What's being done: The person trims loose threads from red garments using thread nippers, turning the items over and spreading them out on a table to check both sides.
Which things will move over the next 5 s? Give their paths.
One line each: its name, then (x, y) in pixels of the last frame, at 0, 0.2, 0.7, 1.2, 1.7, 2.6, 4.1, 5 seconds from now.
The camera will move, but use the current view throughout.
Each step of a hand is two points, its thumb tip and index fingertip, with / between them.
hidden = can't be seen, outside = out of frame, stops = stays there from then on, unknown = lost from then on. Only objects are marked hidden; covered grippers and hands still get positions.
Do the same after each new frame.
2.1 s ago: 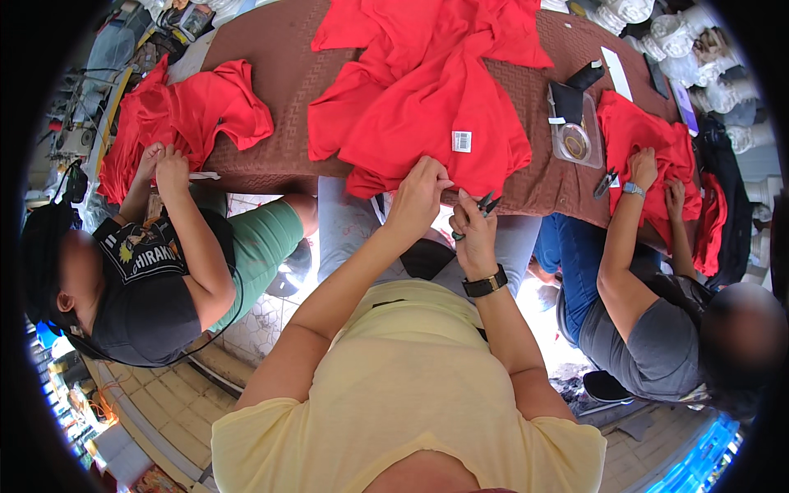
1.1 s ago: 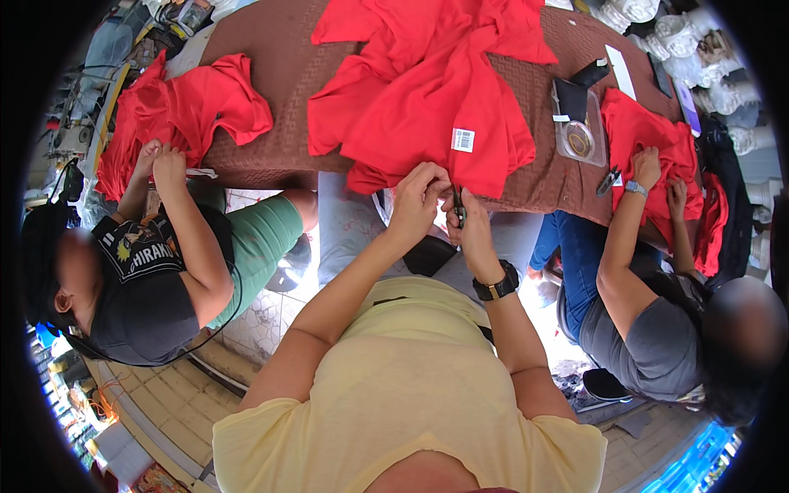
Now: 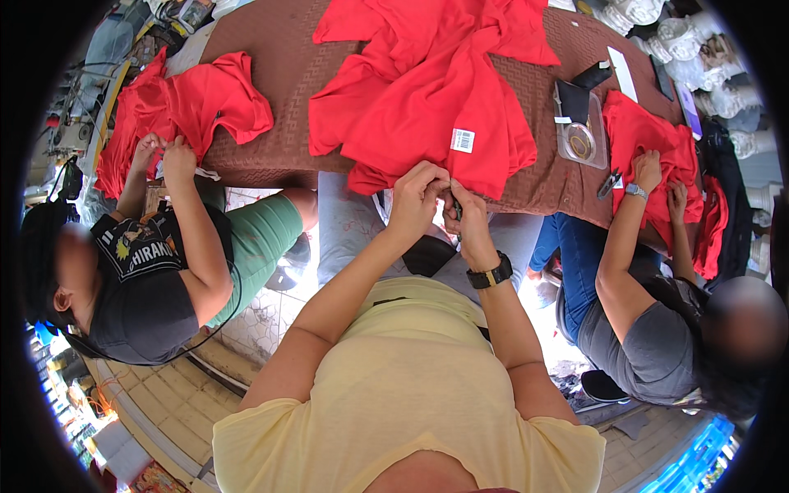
black thread nippers: (455, 206) (455, 205) (479, 205) (480, 208) (480, 209) (482, 213) (479, 205) (496, 140)
left hand: (444, 181)/(445, 179) (441, 180)/(443, 180) (438, 199)/(435, 192) (444, 176)/(439, 176) (446, 178)/(439, 175) (447, 175)/(443, 175) (436, 186)/(435, 167) (455, 142)/(453, 123)
right hand: (457, 181)/(449, 206) (457, 181)/(451, 208) (462, 187)/(467, 203) (468, 193)/(471, 202) (468, 194)/(468, 198) (468, 196)/(468, 208) (473, 196)/(476, 187) (477, 132)/(470, 136)

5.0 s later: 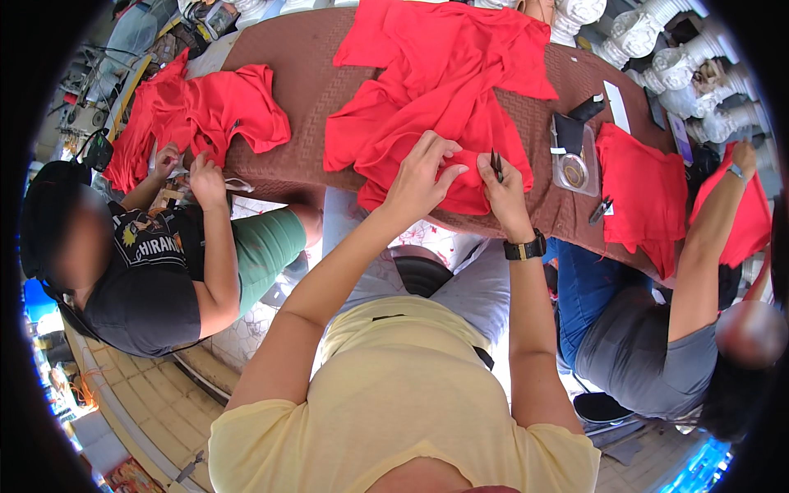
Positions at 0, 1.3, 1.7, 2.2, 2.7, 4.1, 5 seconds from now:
black thread nippers: (497, 168) (495, 182) (498, 185) (488, 187) (489, 183) (447, 203) (481, 192)
left hand: (461, 167)/(459, 149) (443, 169)/(437, 167) (440, 173)/(434, 161) (443, 169)/(442, 159) (443, 170)/(440, 166) (436, 176)/(436, 177) (434, 197)/(443, 161)
right hand: (480, 160)/(473, 163) (475, 175)/(471, 177) (479, 174)/(479, 174) (469, 182)/(473, 179) (466, 179)/(461, 179) (453, 187)/(438, 209) (459, 191)/(462, 181)

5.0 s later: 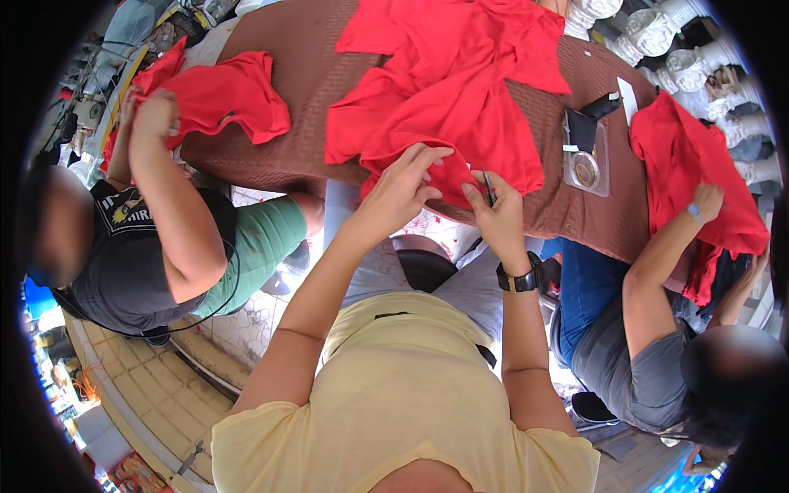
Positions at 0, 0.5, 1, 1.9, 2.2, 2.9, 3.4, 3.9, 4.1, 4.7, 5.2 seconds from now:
black thread nippers: (489, 190) (494, 186) (493, 185) (499, 186) (498, 187) (460, 202) (463, 198) (491, 189) (491, 181) (498, 186) (497, 214)
left hand: (440, 194)/(450, 157) (460, 184)/(455, 164) (462, 185)/(460, 174) (468, 178)/(463, 169) (460, 176)/(455, 168) (454, 178)/(457, 178) (455, 180)/(455, 180) (445, 183)/(446, 173) (453, 168)/(459, 153) (452, 170)/(449, 167) (457, 198)/(455, 199)
right hand: (466, 188)/(470, 178) (475, 178)/(471, 190) (475, 177)/(468, 189) (480, 177)/(474, 185) (479, 178)/(475, 184) (468, 186)/(454, 209) (470, 182)/(459, 207) (474, 179)/(481, 165) (469, 180)/(469, 166) (472, 185)/(472, 173) (485, 208)/(490, 202)

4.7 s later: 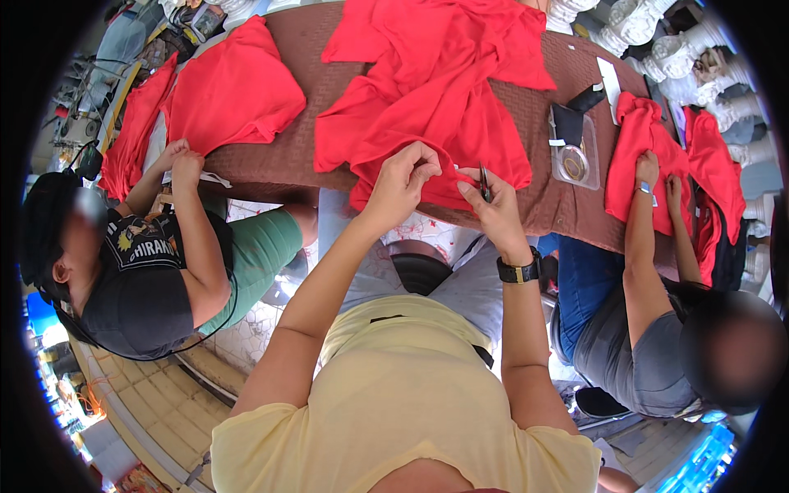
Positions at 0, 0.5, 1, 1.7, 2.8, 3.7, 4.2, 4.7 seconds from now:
black thread nippers: (485, 185) (485, 213) (461, 235) (466, 239) (505, 179) stops
left hand: (437, 172)/(433, 170) (444, 199)/(442, 200) (438, 217)/(438, 219) (425, 252)/(432, 241) (440, 160)/(437, 148) (463, 196)/(461, 185) (462, 166)/(464, 162) (454, 161)/(454, 166)
right hand: (459, 186)/(458, 174) (473, 208)/(477, 201) (469, 210)/(446, 236) (460, 220)/(464, 236) (494, 164)/(487, 171) (501, 164)/(500, 175) (480, 171)/(487, 158) (483, 171)/(486, 158)

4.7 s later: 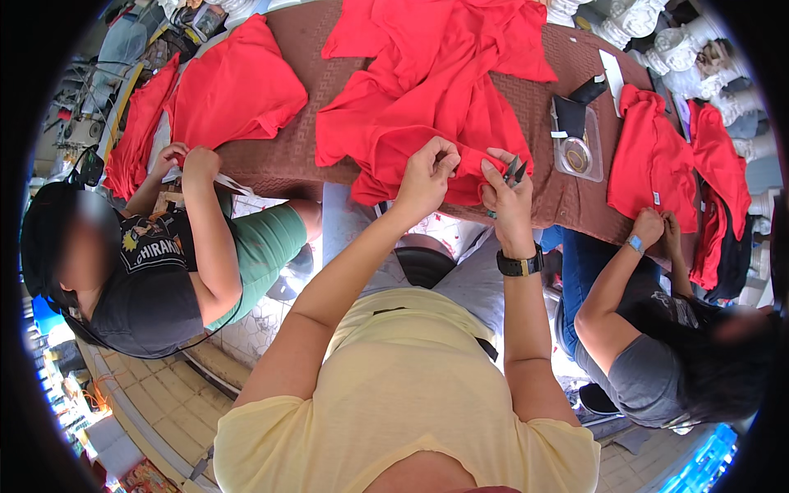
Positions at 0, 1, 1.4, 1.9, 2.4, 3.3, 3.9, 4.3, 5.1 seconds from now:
black thread nippers: (513, 174) (465, 190) (501, 182) (495, 186) (502, 182) (470, 193) (508, 202) (499, 170) (509, 179)
left hand: (456, 155)/(456, 161) (460, 163)/(459, 167) (461, 182)/(456, 172) (460, 162)/(458, 160) (458, 155)/(458, 158) (462, 168)/(459, 171) (447, 186)/(446, 180) (457, 167)/(455, 148) (456, 203)/(470, 180)
right hand: (485, 165)/(488, 151) (473, 171)/(456, 197) (471, 181)/(476, 172) (474, 178)/(472, 169) (480, 176)/(475, 170) (477, 183)/(463, 206) (488, 179)/(487, 190) (474, 170)/(473, 162) (477, 185)/(484, 170)

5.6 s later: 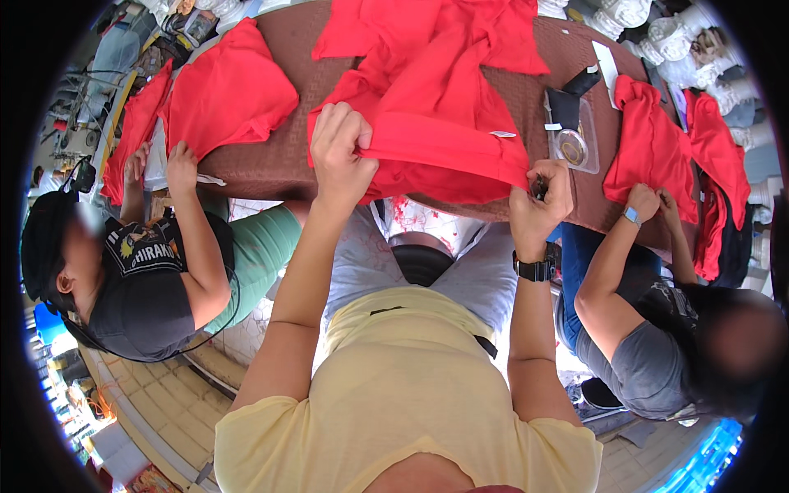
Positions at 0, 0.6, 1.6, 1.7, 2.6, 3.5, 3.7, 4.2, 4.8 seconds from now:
red T-shirt: (425, 117) (422, 117) (434, 94) (435, 112) (439, 127) stops
black thread nippers: (539, 189) (456, 139) (586, 31) (594, 76) (494, 180) (465, 191) (448, 189) (441, 188) (448, 194)
left hand: (357, 143)/(353, 139) (405, 107)/(400, 101) (295, 74)/(294, 58) (300, 100)/(308, 79) (399, 148)/(405, 133) (409, 171)/(409, 171) (414, 176)/(415, 177) (415, 176)/(416, 178) (417, 205)/(417, 202)
right hand: (522, 179)/(533, 172) (422, 128)/(435, 108) (557, 12)/(558, 12) (569, 58)/(569, 60) (474, 180)/(479, 160) (453, 192)/(464, 180) (442, 191)/(449, 185) stops

